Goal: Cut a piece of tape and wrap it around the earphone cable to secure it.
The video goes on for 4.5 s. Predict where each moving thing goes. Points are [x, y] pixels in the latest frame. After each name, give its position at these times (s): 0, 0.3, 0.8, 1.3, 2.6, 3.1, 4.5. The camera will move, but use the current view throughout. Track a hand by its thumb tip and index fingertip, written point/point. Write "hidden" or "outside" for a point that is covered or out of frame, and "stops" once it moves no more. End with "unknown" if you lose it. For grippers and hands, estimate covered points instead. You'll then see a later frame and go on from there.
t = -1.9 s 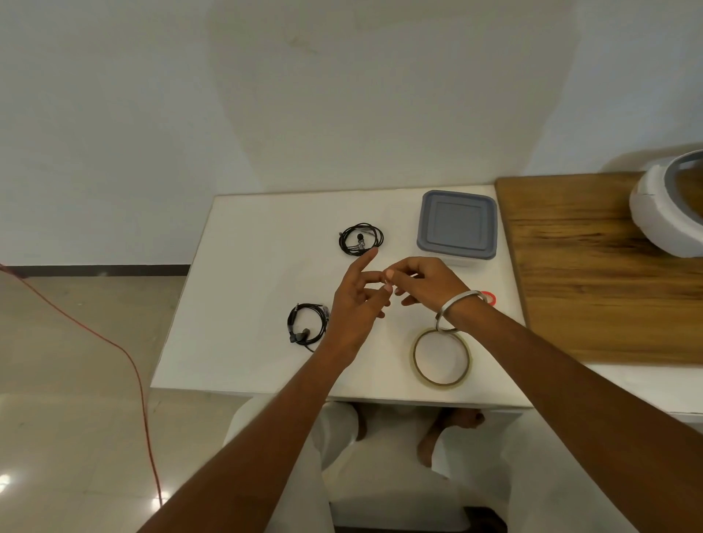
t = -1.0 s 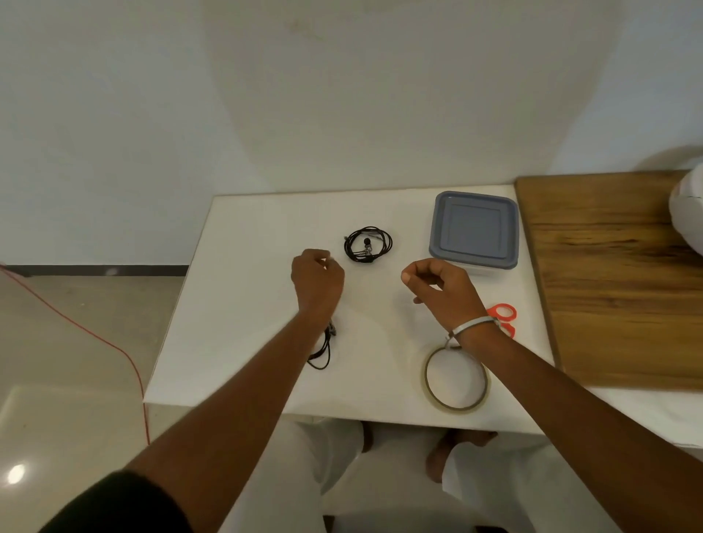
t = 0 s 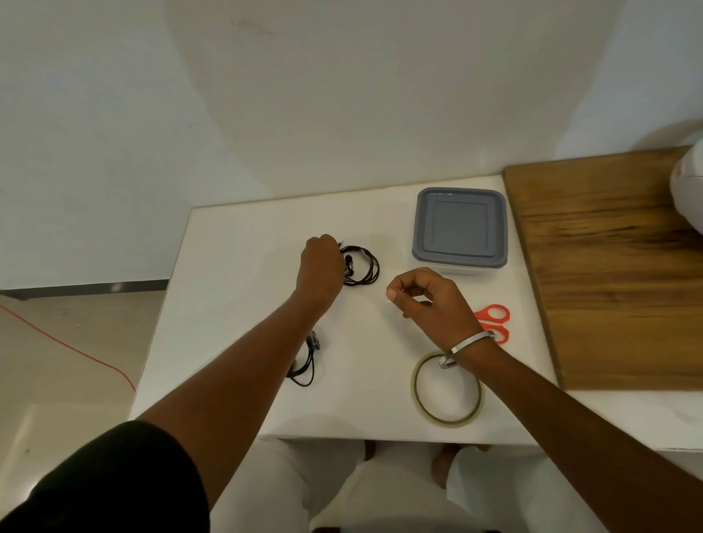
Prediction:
black coiled earphones: [357, 266] [357, 269] [364, 269] [379, 295] [378, 326] [384, 325] [376, 322]
small piece of clear tape: [390, 296] [388, 298] [390, 295] [399, 274] [384, 303] [385, 303] [390, 295]
left hand: [327, 256]/[332, 264] [328, 264]/[331, 265] [354, 252]/[353, 249] [391, 283]/[383, 243] [381, 300]/[386, 257] [379, 304]/[388, 259] [367, 305]/[377, 259]
right hand: [391, 290]/[391, 289] [389, 292]/[389, 290] [391, 289]/[389, 288] [398, 265]/[396, 262] [381, 304]/[378, 293] [385, 302]/[382, 291] [391, 283]/[386, 286]

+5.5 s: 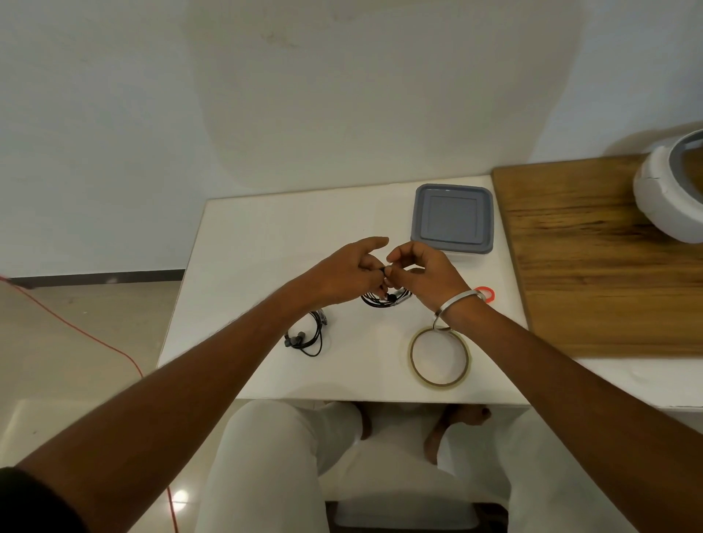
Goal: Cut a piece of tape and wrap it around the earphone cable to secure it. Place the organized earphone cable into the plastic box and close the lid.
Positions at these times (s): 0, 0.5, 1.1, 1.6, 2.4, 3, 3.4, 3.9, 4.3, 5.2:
black coiled earphones: [386, 290] [385, 289] [385, 288] [383, 291] [378, 290] [382, 295] [379, 325] [364, 335] stops
gray square lid: [453, 218] [453, 218] [453, 218] [453, 218] [453, 218] [453, 218] [453, 218] [453, 218] [453, 218] [414, 232]
clear plastic box: [451, 229] [451, 229] [451, 229] [451, 229] [451, 229] [451, 229] [451, 229] [451, 229] [451, 229] [413, 243]
left hand: [381, 274]/[387, 238] [372, 265]/[384, 240] [376, 260]/[385, 244] [381, 264]/[380, 260] [381, 284]/[382, 280] [374, 289]/[374, 284] [378, 300]/[377, 302] [364, 309]/[366, 301] [379, 279]/[383, 273] [368, 261]/[371, 255]
right hand: [388, 267]/[388, 258] [387, 267]/[407, 256] [387, 265]/[404, 258] [386, 269]/[397, 262] [383, 270]/[396, 262] [377, 277]/[384, 279] [380, 294]/[386, 301] [428, 262]/[414, 261] [476, 239]/[467, 235] [444, 247]/[450, 234]

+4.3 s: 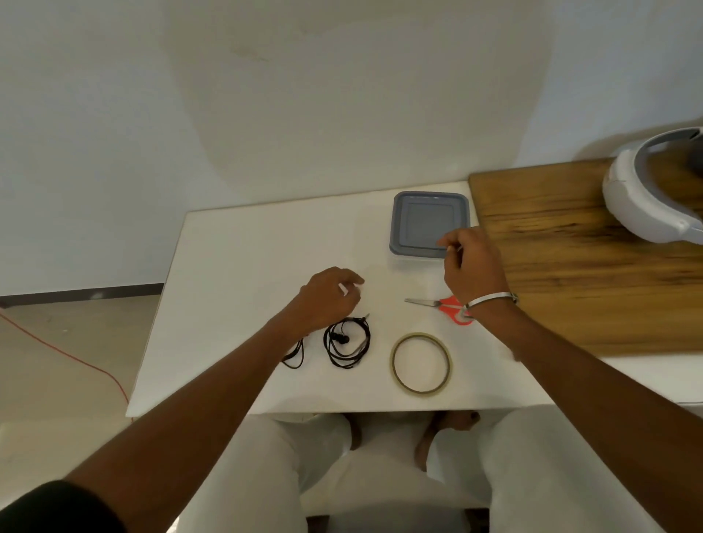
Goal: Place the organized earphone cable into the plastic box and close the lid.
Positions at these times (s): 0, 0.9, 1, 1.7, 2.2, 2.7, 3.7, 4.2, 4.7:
black coiled earphones: [293, 354] [293, 354] [293, 354] [293, 354] [293, 354] [293, 354] [293, 354] [293, 354] [277, 345]
gray square lid: [429, 223] [392, 240] [376, 245] [341, 261] [345, 261] [345, 262] [427, 243] [406, 248] [405, 248]
clear plastic box: [428, 234] [391, 251] [376, 256] [341, 270] [346, 269] [345, 269] [332, 271] stops
left hand: [359, 288]/[363, 282] [348, 270]/[351, 264] [336, 275]/[338, 269] [307, 293]/[309, 287] [307, 296]/[310, 290] [306, 299]/[309, 292] [290, 302]/[293, 295] [266, 316]/[268, 304] [276, 327]/[279, 319]
right hand: [453, 246]/[444, 241] [422, 254]/[428, 240] [409, 259]/[415, 245] [352, 282]/[352, 253] [337, 331]/[327, 303] [321, 310]/[325, 297] [453, 264]/[462, 256] [440, 271]/[445, 263] [365, 320]/[369, 313]

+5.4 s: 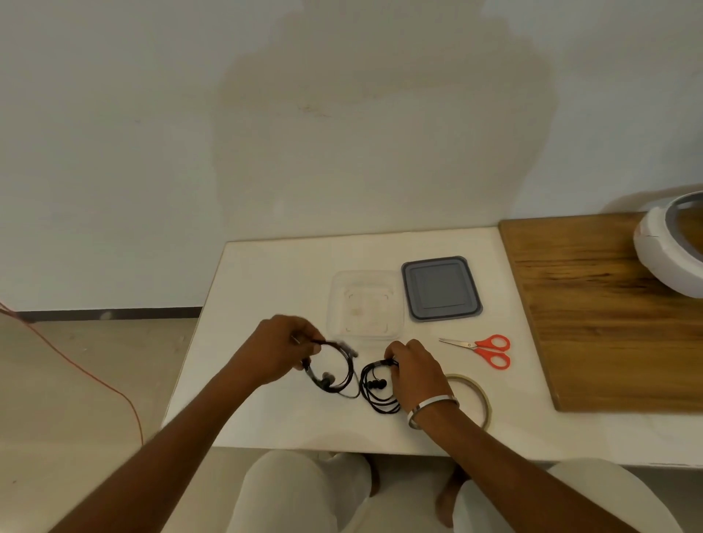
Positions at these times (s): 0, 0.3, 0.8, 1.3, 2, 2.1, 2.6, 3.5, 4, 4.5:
black coiled earphones: [381, 386] [382, 386] [388, 385] [400, 377] [347, 308] [347, 313] [348, 320] stops
black coiled earphones: [331, 367] [364, 289] [382, 306] [378, 312] [348, 321] stops
gray square lid: [442, 288] [442, 288] [442, 288] [442, 288] [442, 288] [442, 288] [442, 288] [439, 280] [420, 243] [378, 296]
clear plastic box: [366, 306] [366, 306] [366, 306] [366, 306] [363, 311] [364, 312] [368, 317] [359, 319] [370, 317] [370, 321]
left hand: [317, 346]/[319, 342] [338, 290]/[337, 288] [349, 309]/[351, 309] [345, 300]/[347, 297] [326, 317]/[335, 317] [327, 320]/[337, 318] [324, 325]/[335, 324] [310, 330]/[323, 328] [324, 329]/[336, 328] [324, 325]/[337, 327]
right hand: [396, 365]/[386, 353] [393, 363]/[386, 353] [392, 365]/[387, 349] [403, 349]/[392, 347] [379, 289]/[373, 285] [378, 297]/[374, 292] [412, 280]/[404, 272] [416, 303]/[425, 287] [452, 251]/[459, 230] [413, 300]/[411, 290]

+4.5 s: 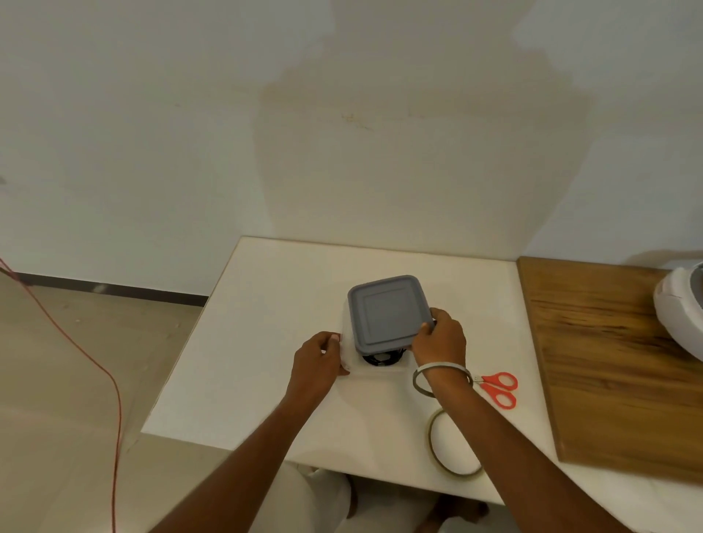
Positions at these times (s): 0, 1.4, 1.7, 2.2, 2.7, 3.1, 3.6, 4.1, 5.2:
gray square lid: [390, 314] [380, 331] [381, 331] [381, 328] [381, 329] [383, 327] [438, 292] [492, 274] [495, 273]
clear plastic box: [379, 339] [380, 341] [380, 341] [381, 338] [381, 339] [382, 336] [437, 302] [490, 284] [493, 284]
red-handled scissors: [491, 387] [491, 387] [491, 387] [491, 387] [491, 387] [491, 387] [491, 387] [491, 387] [516, 377]
left hand: [331, 335]/[344, 340] [354, 344]/[342, 323] [354, 347]/[340, 317] [359, 351]/[337, 306] [362, 358]/[345, 303] [365, 364]/[348, 301] [430, 322]/[405, 277] [477, 299]/[457, 261] [443, 412]/[440, 396]
right hand: [426, 324]/[424, 313] [422, 349]/[422, 335] [419, 353]/[422, 351] [418, 333]/[422, 343] [413, 328]/[423, 337] [415, 351]/[422, 336] [476, 307]/[479, 301] [526, 291]/[526, 290] [501, 384]/[504, 373]

